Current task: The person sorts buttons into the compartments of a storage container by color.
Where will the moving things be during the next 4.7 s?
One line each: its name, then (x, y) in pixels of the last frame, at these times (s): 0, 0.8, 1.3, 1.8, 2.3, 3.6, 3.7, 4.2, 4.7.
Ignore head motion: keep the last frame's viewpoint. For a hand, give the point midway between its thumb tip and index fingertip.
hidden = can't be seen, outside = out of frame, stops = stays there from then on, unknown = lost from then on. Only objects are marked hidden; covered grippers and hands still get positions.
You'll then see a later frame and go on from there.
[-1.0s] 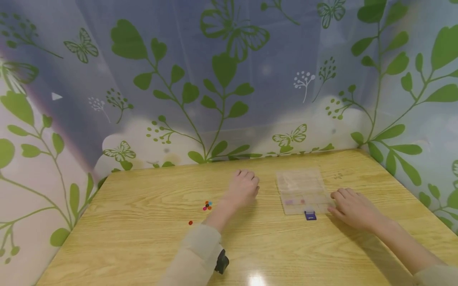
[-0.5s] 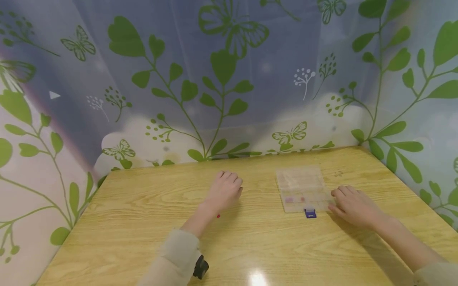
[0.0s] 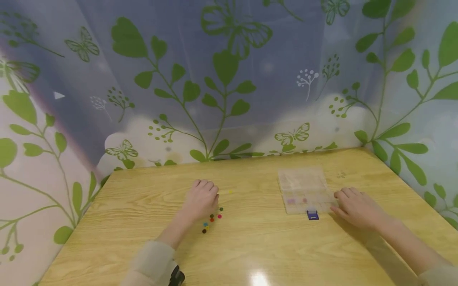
left hand: (217, 191) (192, 207) (191, 211) (191, 217) (193, 217) (205, 206) (210, 204) (231, 195) (246, 191)

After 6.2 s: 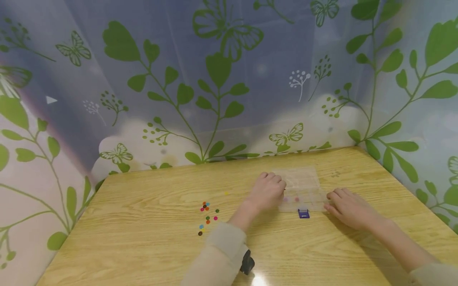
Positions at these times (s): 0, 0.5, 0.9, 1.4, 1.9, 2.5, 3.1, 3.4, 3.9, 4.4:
left hand: (278, 187) (284, 187) (288, 189) (289, 188) (273, 184) (255, 183) (233, 183) (223, 186) (208, 190) (200, 195)

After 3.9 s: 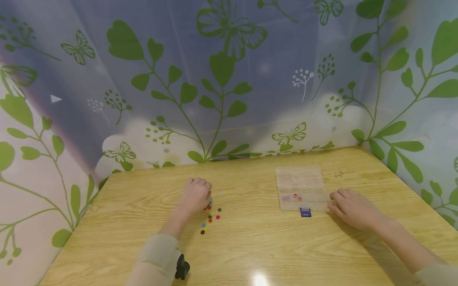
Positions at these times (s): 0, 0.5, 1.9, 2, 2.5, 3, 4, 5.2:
orange button: (207, 202) (207, 202) (208, 199) (209, 199) (219, 197) (231, 195) (266, 192) hidden
left hand: (211, 189) (202, 194) (207, 199) (208, 199) (218, 197) (227, 195) (261, 189) (295, 191)

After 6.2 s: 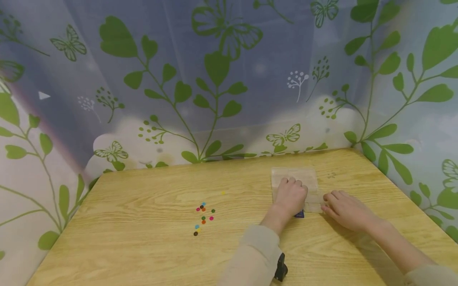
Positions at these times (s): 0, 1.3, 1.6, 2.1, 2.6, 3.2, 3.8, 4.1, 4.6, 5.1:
left hand: (298, 193) (284, 188) (271, 187) (252, 191) (224, 194) (209, 194) (199, 203) (204, 207) stops

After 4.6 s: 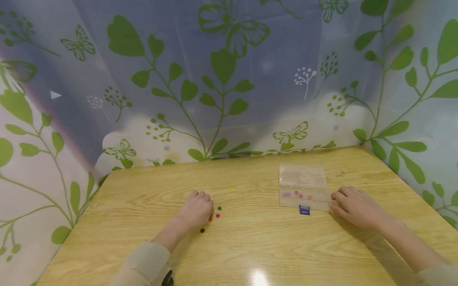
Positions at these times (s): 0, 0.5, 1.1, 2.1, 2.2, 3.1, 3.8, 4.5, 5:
left hand: (210, 206) (210, 206) (212, 204) (206, 205) (206, 205) (208, 205) (211, 199) (227, 189) (249, 185)

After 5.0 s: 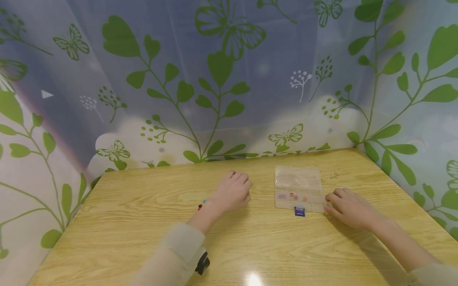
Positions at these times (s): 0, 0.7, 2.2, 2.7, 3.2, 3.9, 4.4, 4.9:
left hand: (245, 187) (276, 183) (302, 193) (298, 188) (290, 188) (267, 190) (258, 189) (239, 190)

